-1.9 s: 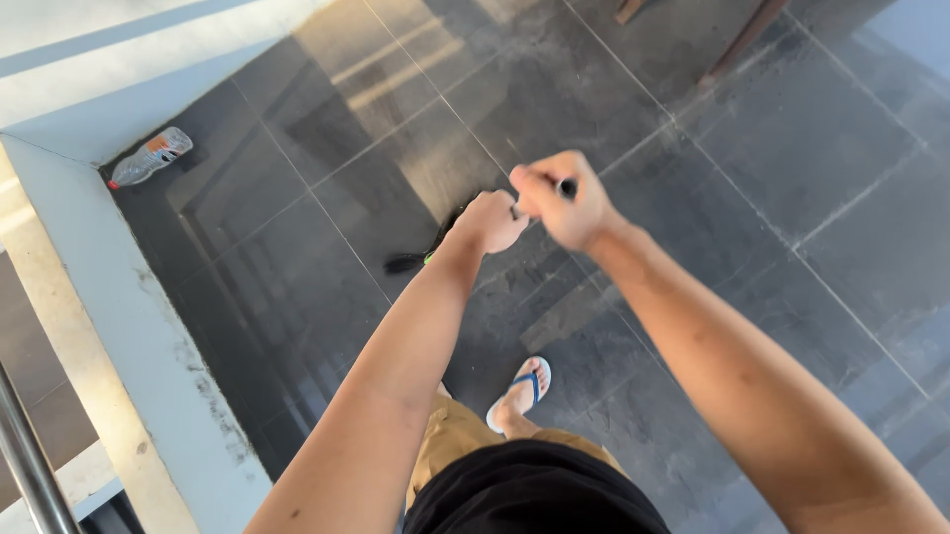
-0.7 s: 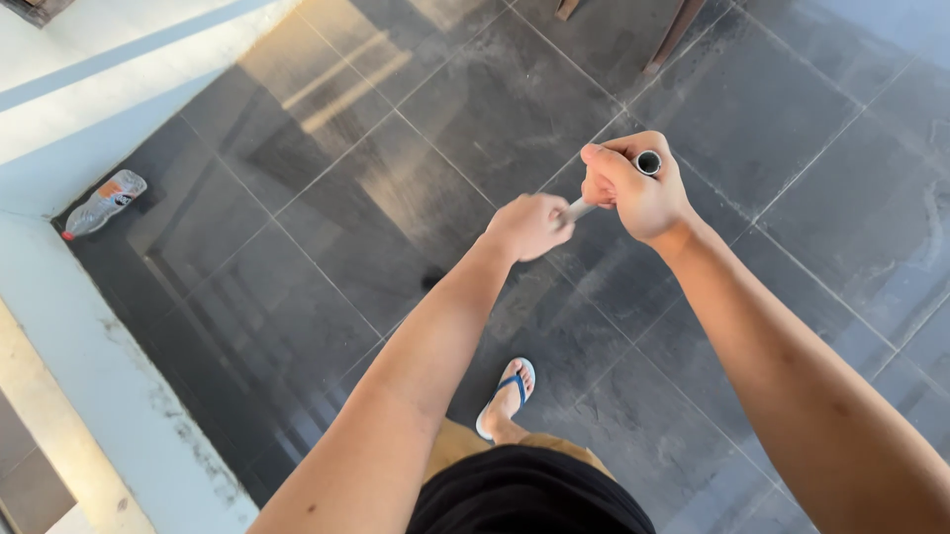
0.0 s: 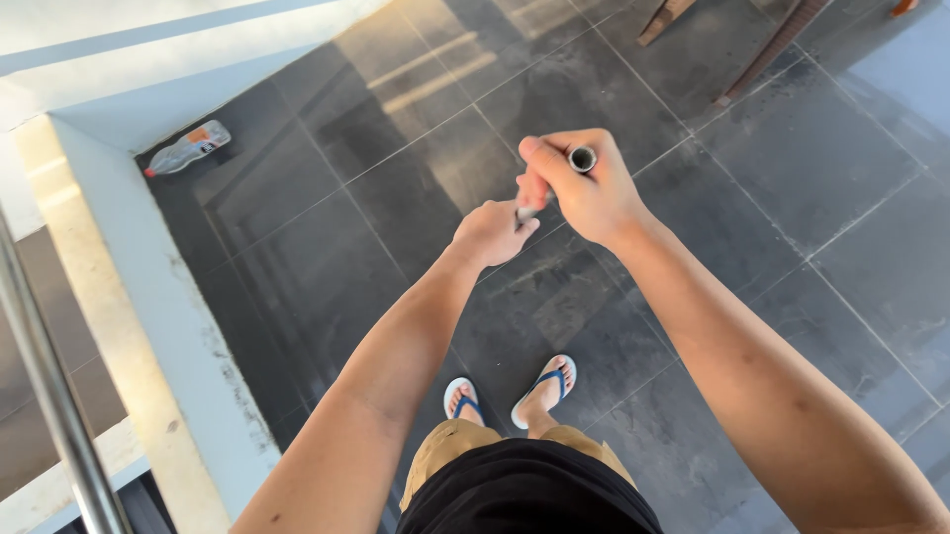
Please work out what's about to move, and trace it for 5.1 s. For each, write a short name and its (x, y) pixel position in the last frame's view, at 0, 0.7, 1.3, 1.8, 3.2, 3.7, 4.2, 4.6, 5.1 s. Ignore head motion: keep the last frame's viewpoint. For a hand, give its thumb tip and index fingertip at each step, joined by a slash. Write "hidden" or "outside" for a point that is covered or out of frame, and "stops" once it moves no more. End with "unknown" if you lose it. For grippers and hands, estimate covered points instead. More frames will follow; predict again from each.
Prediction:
broom with green head and black bristles: (505, 228) (464, 316) (530, 348) (568, 369) (645, 279) (714, 384) (678, 304) (638, 262) (669, 212)
left hand: (537, 223)/(521, 228) (514, 309)/(489, 313) (553, 331)/(531, 331) (588, 355)/(572, 357) (666, 281)/(651, 283) (713, 372)/(696, 369) (695, 293)/(675, 297) (648, 268)/(651, 262) (678, 218)/(663, 218)
right hand: (529, 144)/(540, 192) (501, 291)/(513, 321) (580, 319)/(609, 362) (611, 348)/(649, 389) (718, 252)/(732, 295) (802, 362)/(828, 415) (786, 282)/(782, 328) (703, 230)/(714, 278) (751, 127)/(752, 190)

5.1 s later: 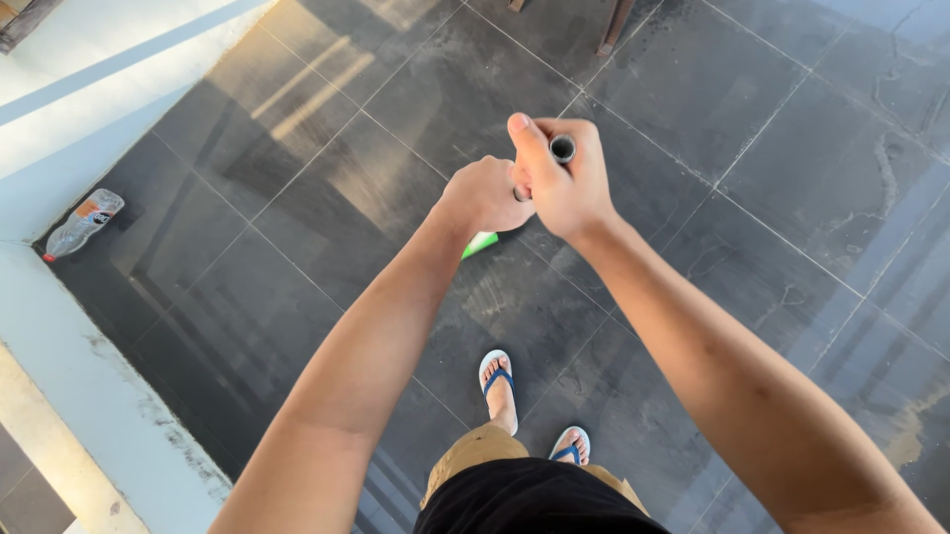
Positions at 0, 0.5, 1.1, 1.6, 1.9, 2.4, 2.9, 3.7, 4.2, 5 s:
broom with green head and black bristles: (499, 205) (475, 226) (500, 209) (463, 224) (481, 275) (524, 371) (465, 344) (428, 380) outside outside
left hand: (526, 205)/(516, 207) (507, 231)/(508, 233) (521, 217)/(516, 222) (498, 222)/(499, 219) (514, 270)/(517, 256) (540, 352)/(538, 345) (501, 308)/(496, 311) (468, 352)/(461, 351) (565, 486)/(552, 473) (508, 504)/(495, 501)
right hand: (517, 116)/(541, 174) (488, 191)/(514, 233) (514, 149)/(540, 201) (471, 186)/(500, 223) (485, 227)/(522, 269) (546, 330)/(581, 375) (501, 337)/(518, 365) (437, 349)/(475, 387) outside outside

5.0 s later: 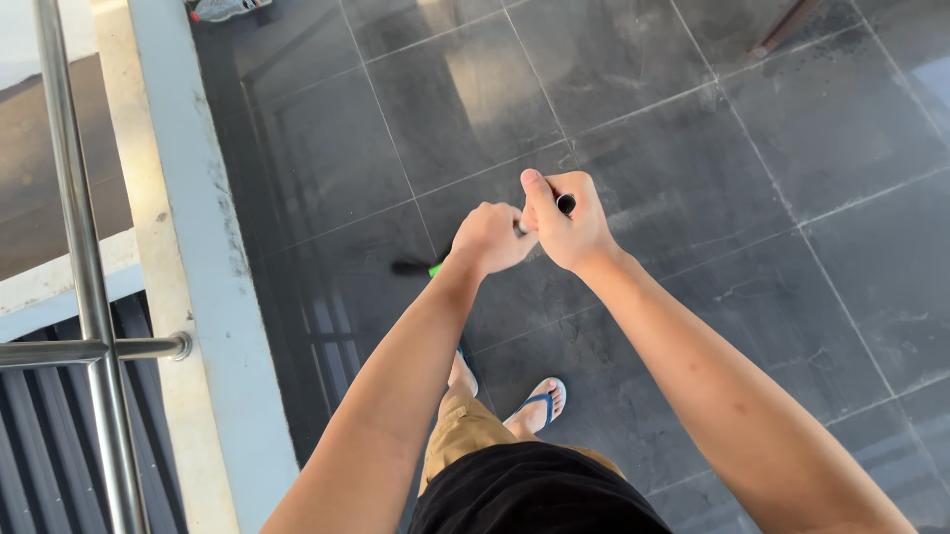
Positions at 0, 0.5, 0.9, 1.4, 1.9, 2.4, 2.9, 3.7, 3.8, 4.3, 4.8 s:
broom with green head and black bristles: (494, 237) (472, 154) (470, 94) (527, 52) (581, 89) (622, 132) (520, 126) (519, 195) (508, 202) (436, 232) (435, 298)
left hand: (531, 236)/(519, 241) (504, 159)/(494, 164) (511, 109)/(499, 123) (545, 87)/(532, 94) (609, 115)/(605, 121) (637, 151)/(620, 157) (541, 126)/(537, 138) (534, 194)/(508, 202) (525, 198)/(498, 210) (473, 220)/(465, 229) (470, 296)/(466, 287)
right hand: (527, 174)/(550, 225) (494, 79)/(525, 129) (497, 21)/(516, 67) outside/(567, 3) (629, 7)/(625, 62) (677, 22)/(677, 90) (561, 42)/(575, 102) (508, 104)/(549, 148) (500, 103)/(539, 158) (447, 183)/(472, 222) (436, 232)/(466, 274)

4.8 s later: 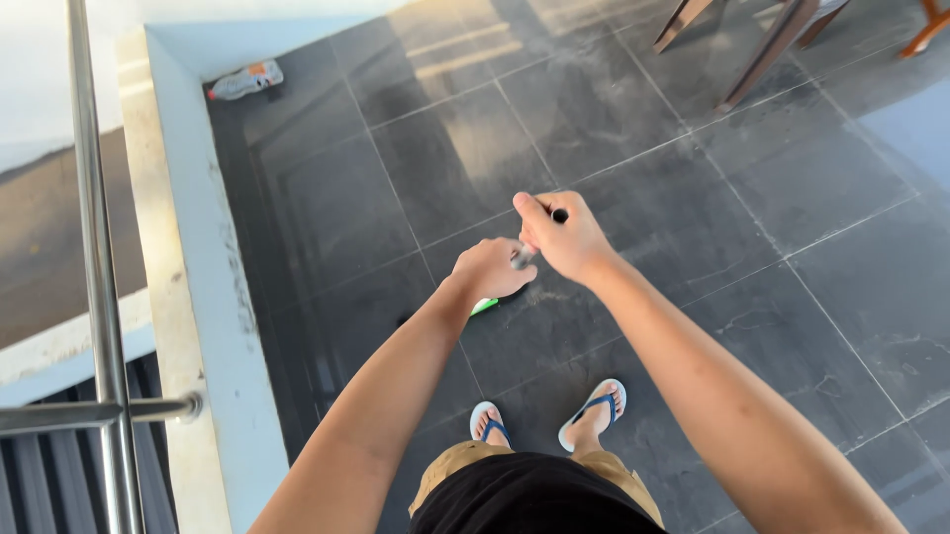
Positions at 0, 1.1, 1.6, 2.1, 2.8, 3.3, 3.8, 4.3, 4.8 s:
broom with green head and black bristles: (505, 268) (486, 283) (486, 286) (487, 284) (478, 283) (475, 273) (471, 272) (491, 311) (564, 318)
left hand: (530, 271)/(522, 268) (544, 249)/(548, 232) (543, 253)/(546, 236) (544, 250)/(548, 235) (540, 253)/(546, 241) (517, 248)/(518, 248) (486, 273)/(480, 271) (528, 313)/(518, 309) (573, 316)/(562, 316)
right hand: (518, 196)/(543, 235) (464, 224)/(491, 236) (467, 226)/(494, 238) (471, 223)/(495, 236) (463, 223)/(489, 237) (464, 205)/(473, 223) (475, 232)/(476, 248) (528, 299)/(525, 299) (609, 292)/(599, 299)

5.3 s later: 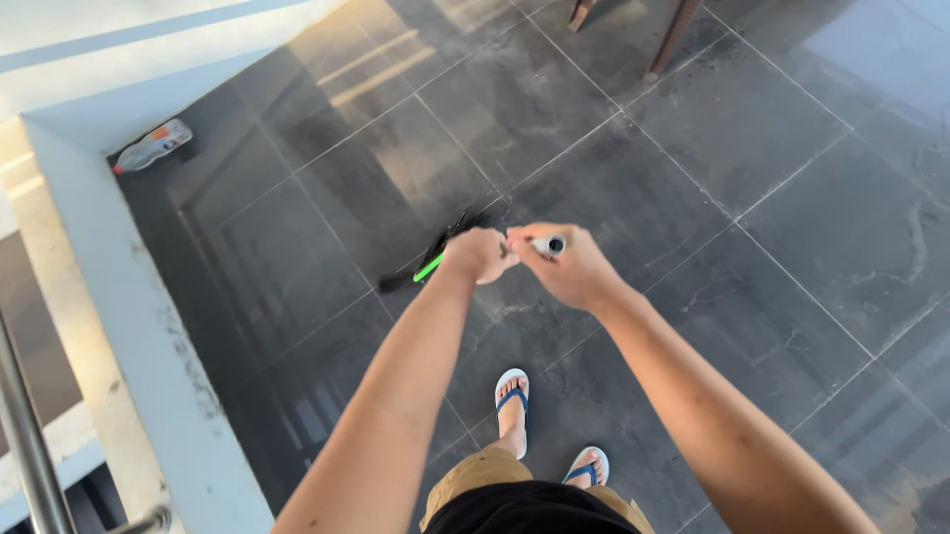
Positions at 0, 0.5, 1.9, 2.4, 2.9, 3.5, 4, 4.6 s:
broom with green head and black bristles: (475, 255) (508, 229) (502, 211) (477, 246) (557, 362) (520, 240) (533, 252) (614, 394)
left hand: (516, 259)/(503, 258) (531, 240)/(518, 246) (540, 219)/(528, 223) (510, 258)/(504, 264) (581, 354)/(569, 351) (541, 248)/(537, 251) (557, 267)/(551, 268) (623, 382)/(603, 374)
right hand: (519, 246)/(512, 236) (537, 184)/(524, 194) (545, 188)/(532, 192) (503, 233)/(504, 248) (612, 367)/(608, 383) (559, 234)/(555, 244) (579, 241)/(568, 254) (677, 394)/(660, 411)

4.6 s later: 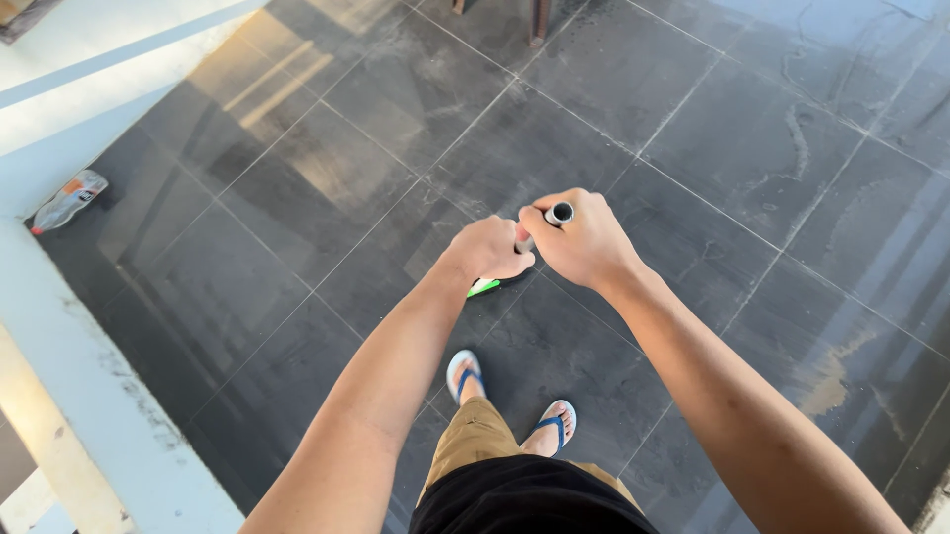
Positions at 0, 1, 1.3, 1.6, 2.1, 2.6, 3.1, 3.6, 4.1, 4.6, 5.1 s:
broom with green head and black bristles: (505, 255) (287, 276) (335, 280) (362, 269) (312, 277) (325, 248) (317, 215) (325, 236) (375, 281) (415, 287) (428, 290)
left hand: (523, 259)/(509, 259) (344, 276)/(345, 282) (383, 277)/(381, 288) (399, 271)/(392, 275) (366, 270)/(363, 275) (371, 247)/(361, 234) (364, 228)/(360, 226) (371, 247)/(374, 245) (417, 282)/(414, 286) (445, 289)/(447, 290) (471, 283)/(475, 284)
right hand: (530, 216)/(525, 240) (289, 262)/(295, 274) (334, 252)/(340, 264) (348, 233)/(355, 251) (305, 267)/(311, 268) (302, 168)/(321, 212) (318, 189)/(313, 197) (307, 239)/(316, 236) (366, 272)/(382, 284) (410, 306)/(420, 310) (429, 272)/(464, 299)

